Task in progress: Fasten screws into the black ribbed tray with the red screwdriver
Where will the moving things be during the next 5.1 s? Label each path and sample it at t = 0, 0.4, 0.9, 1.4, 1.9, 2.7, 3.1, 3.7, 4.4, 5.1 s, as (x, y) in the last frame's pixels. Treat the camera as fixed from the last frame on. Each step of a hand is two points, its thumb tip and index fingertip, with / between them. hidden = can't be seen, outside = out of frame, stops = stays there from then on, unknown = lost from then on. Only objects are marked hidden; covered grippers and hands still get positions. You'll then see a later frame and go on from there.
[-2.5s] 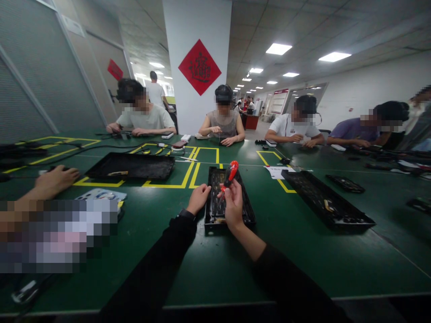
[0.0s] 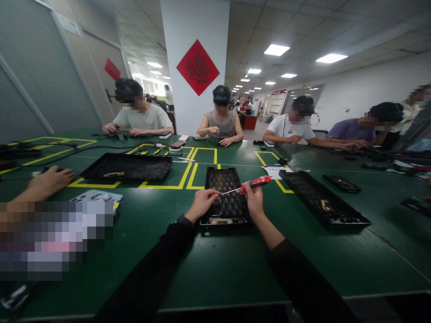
red and black screwdriver: (251, 185) (250, 185) (241, 190) (249, 186) (248, 186) (246, 185) (227, 174) (229, 176) stops
left hand: (218, 194)/(221, 194) (218, 195)/(221, 195) (218, 196)/(221, 196) (216, 192)/(220, 187) (218, 195)/(221, 195) (214, 191)/(218, 191) (207, 192)/(206, 184) (204, 190)/(202, 184) stops
right hand: (247, 184)/(247, 183) (245, 185)/(246, 184) (232, 195)/(232, 190) (241, 190)/(240, 187) unknown

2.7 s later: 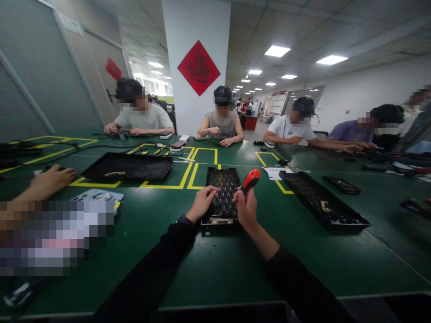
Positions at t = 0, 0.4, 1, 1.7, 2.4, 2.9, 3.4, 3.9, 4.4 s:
red and black screwdriver: (246, 186) (228, 175) (230, 176) (233, 177) (232, 178) (235, 178) (238, 179) (239, 179) (233, 178)
left hand: (215, 191)/(219, 191) (207, 192)/(207, 184) (205, 190)/(203, 185) stops
right hand: (239, 192)/(238, 190) (227, 184)/(226, 181) (230, 188)/(226, 183) (233, 188)/(231, 180) (235, 188)/(234, 178) (237, 188)/(233, 182) (234, 189)/(234, 181) stops

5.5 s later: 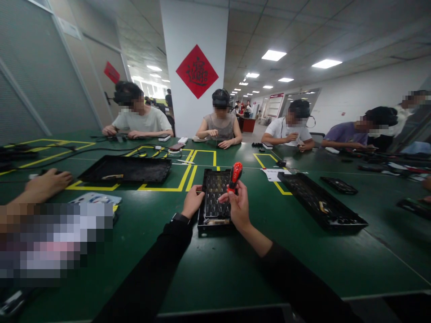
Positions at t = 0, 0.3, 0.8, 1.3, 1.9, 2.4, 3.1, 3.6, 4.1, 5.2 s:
red and black screwdriver: (234, 180) (235, 180) (231, 179) (231, 181) (234, 178) (225, 175) (229, 176) (224, 179) (229, 180) (228, 178)
right hand: (232, 191)/(235, 180) (233, 190)/(237, 179) (229, 191)/(233, 181) (228, 191)/(229, 184) (226, 185)/(225, 186) (218, 187)/(219, 179) (222, 193)/(222, 183) (222, 197)/(219, 196) (223, 198)/(222, 194) (224, 197)/(224, 194)

